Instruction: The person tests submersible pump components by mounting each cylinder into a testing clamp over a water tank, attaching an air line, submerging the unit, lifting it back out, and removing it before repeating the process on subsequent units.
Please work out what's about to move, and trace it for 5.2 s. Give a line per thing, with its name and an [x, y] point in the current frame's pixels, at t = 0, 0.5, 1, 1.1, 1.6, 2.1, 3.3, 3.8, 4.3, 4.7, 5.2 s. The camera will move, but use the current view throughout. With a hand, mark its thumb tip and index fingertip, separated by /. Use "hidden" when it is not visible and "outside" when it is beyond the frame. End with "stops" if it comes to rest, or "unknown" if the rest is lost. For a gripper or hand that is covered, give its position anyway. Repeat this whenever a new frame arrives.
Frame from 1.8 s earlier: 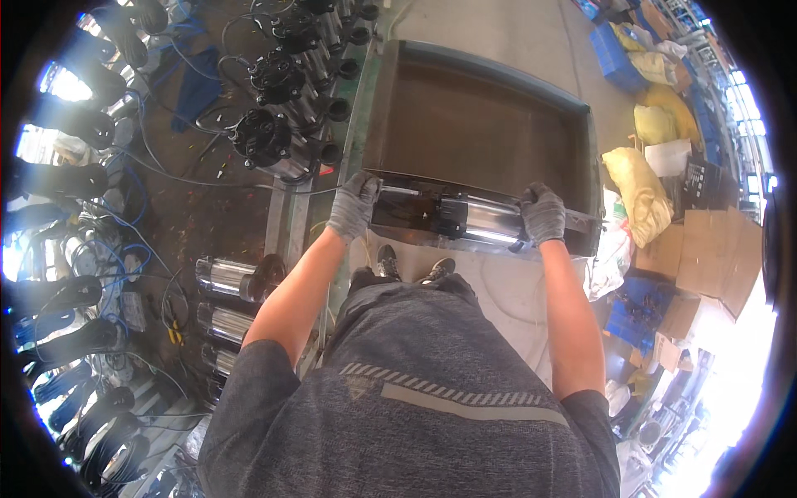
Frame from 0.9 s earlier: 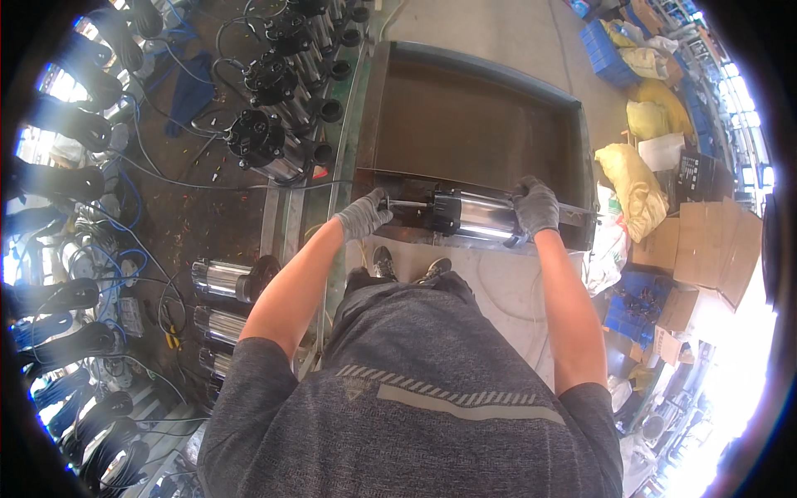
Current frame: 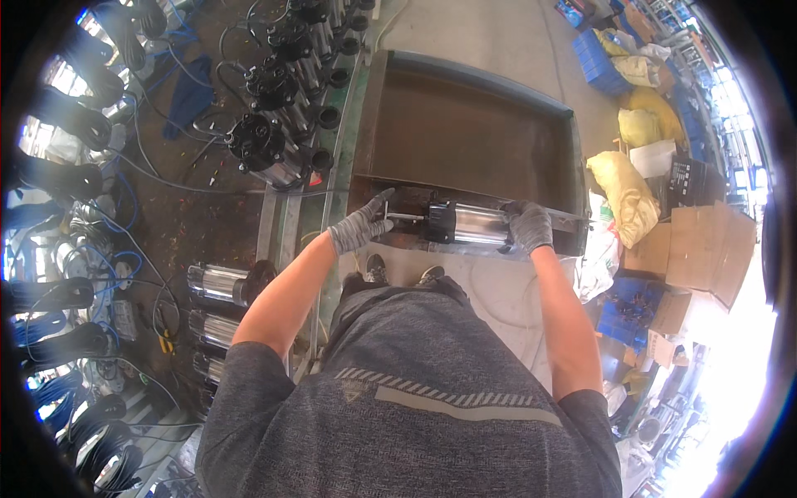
chrome air chuck with yellow hose: hidden hidden [590, 245] [590, 245] [590, 245] [590, 245] [590, 245] [580, 237] [561, 241] [480, 252] [366, 253]
left hand: [393, 216]/[397, 201] [388, 222]/[386, 196] [391, 220]/[394, 206] [385, 220]/[383, 207] [385, 219]/[379, 211] [389, 207]/[388, 214] [380, 218]/[379, 212] [334, 227]/[330, 221] [483, 251]/[472, 219] [446, 222]/[447, 218] [334, 198]/[345, 208]
right hand: [510, 205]/[511, 209] [508, 208]/[510, 209] [507, 210]/[508, 210] [506, 209]/[508, 209] [509, 207]/[508, 209] [505, 210]/[508, 211] [503, 213]/[503, 209] [576, 243]/[582, 241] [534, 267]/[536, 257] [463, 277]/[453, 256] [504, 214]/[503, 208]

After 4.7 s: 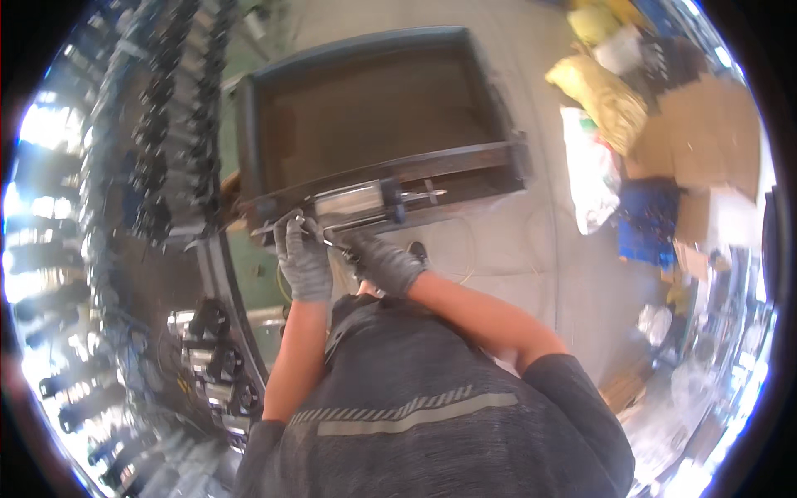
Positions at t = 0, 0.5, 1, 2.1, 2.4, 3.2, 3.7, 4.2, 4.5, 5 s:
steel pump cylinder with black ends and cable: [349, 205] [351, 208] [359, 207] [348, 207] [348, 207] [348, 207] [358, 208] [401, 139] [390, 120] [373, 138]
thin metal air valve fitting: [265, 230] [262, 229] [271, 227] [271, 227] [271, 227] [271, 227] [269, 227] [284, 153] [310, 137] [310, 153]
chrome air chuck with yellow hose: [329, 243] [262, 272] [252, 264] [367, 228] [543, 194] [532, 165] [510, 174] hidden hidden hidden
left hand: [296, 223]/[298, 218] [239, 230]/[250, 234] [257, 217]/[266, 228] [343, 173]/[359, 175] [406, 209]/[414, 201] [252, 267]/[251, 259] [256, 236]/[254, 229] [250, 235]/[247, 230] [294, 176]/[288, 180] [285, 165]/[286, 179]
right hand: [363, 263]/[344, 246] [370, 185]/[368, 178] [375, 180]/[374, 176] [399, 251]/[395, 220] [549, 226]/[551, 217] [535, 190]/[540, 171] [383, 196]/[388, 183] [437, 117]/[438, 117] [414, 104]/[419, 98] [394, 122]/[395, 113]

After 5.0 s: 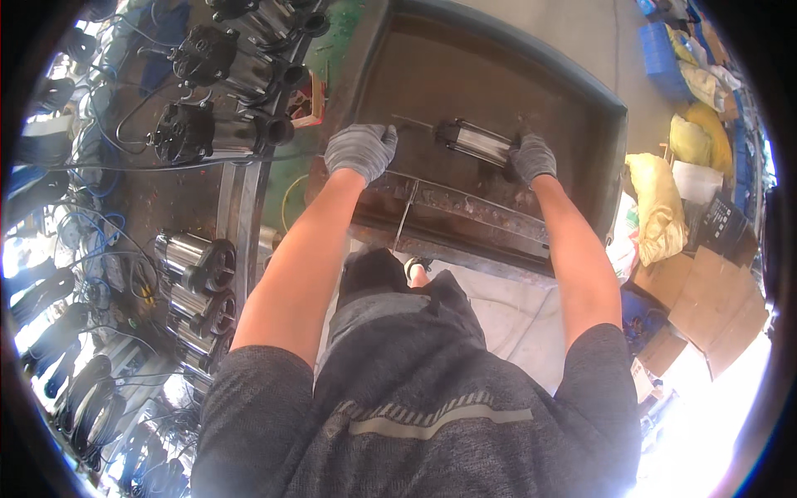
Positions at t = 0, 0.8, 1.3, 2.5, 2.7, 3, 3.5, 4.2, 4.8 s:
left hand: [390, 128]/[377, 140] [379, 126]/[363, 134] stops
right hand: [514, 146]/[519, 135] [589, 196]/[591, 195] [589, 194]/[590, 196] [589, 194]/[589, 199] [589, 195]/[588, 199] [589, 195]/[589, 199] [588, 194]/[588, 198] [590, 195]/[593, 196] [460, 209]/[467, 202]

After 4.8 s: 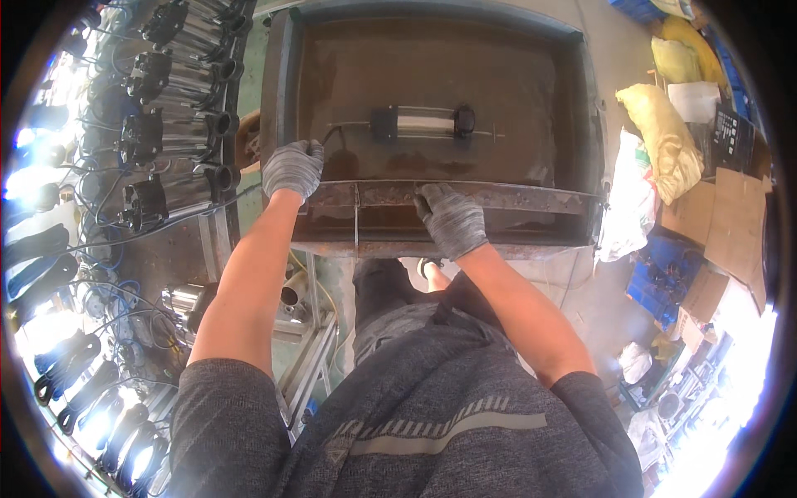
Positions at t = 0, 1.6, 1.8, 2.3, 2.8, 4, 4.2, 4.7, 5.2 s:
right hand: [416, 199]/[423, 189] [579, 142]/[581, 149] stops

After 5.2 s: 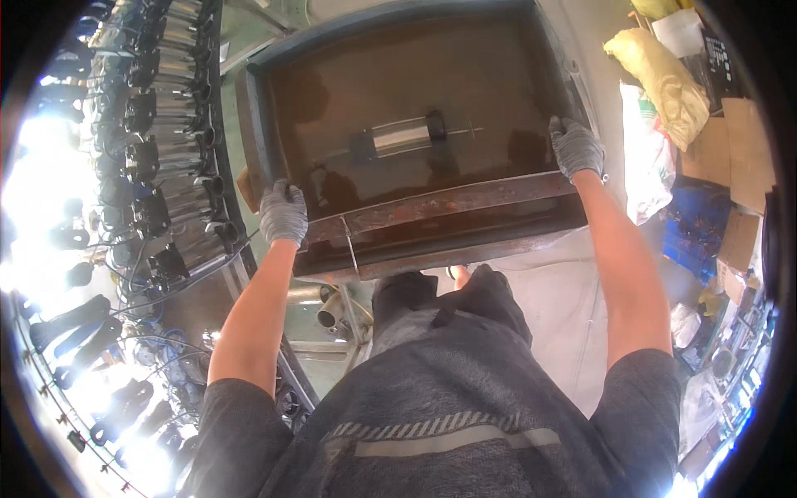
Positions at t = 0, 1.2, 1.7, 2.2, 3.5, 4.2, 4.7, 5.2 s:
steel pump cylinder with black ends and cable: [401, 136] [421, 142] [413, 148] [410, 149] [387, 150] [395, 253] [385, 257] [400, 233]
thin metal air valve fitting: [330, 156] hidden hidden hidden hidden hidden [309, 280] [308, 252]
left hand: [293, 188]/[287, 187] [419, 140]/[409, 150] [404, 151]/[397, 154] [401, 153]/[394, 158] [375, 149]/[363, 156] [410, 246]/[386, 246] [454, 246]/[428, 241] [294, 275]/[277, 251]
right hand: [556, 117]/[562, 124] [550, 121]/[550, 129] [551, 120]/[551, 130] [551, 120]/[552, 130] [553, 116]/[553, 123] [549, 113]/[551, 116] [550, 112]/[555, 109] [549, 105]/[556, 104]

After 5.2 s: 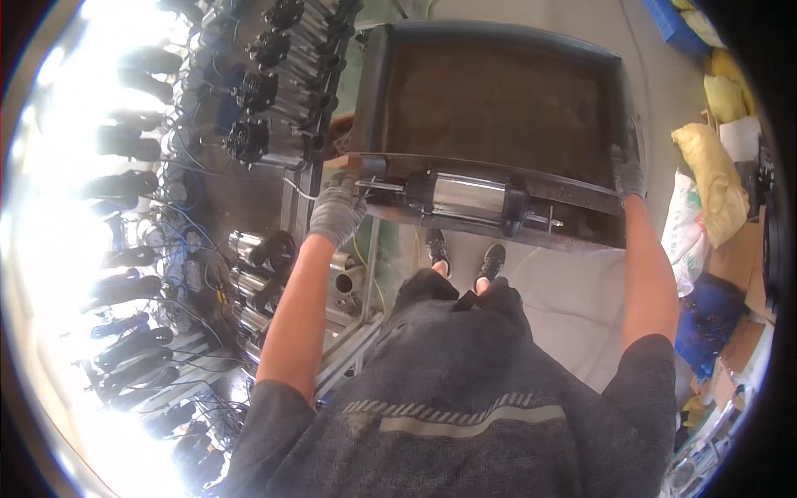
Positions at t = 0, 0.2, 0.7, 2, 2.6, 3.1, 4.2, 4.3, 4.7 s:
thin metal air valve fitting: [381, 186] [387, 186] [382, 184] [394, 186] [392, 186] [392, 186] [375, 167] stops
left hand: [360, 198]/[356, 171] [365, 206]/[367, 177] [368, 219]/[364, 207] [385, 188]/[391, 174] [386, 189]/[387, 177] [383, 178]/[387, 166] [359, 158]/[365, 175] [353, 158]/[362, 175] [327, 171]/[343, 175]
right hand: [612, 143]/[618, 148] [568, 141]/[572, 143] [492, 179]/[500, 174] [505, 172]/[516, 170] [504, 173]/[516, 170] [504, 172]/[514, 165] [503, 171]/[513, 168] stops

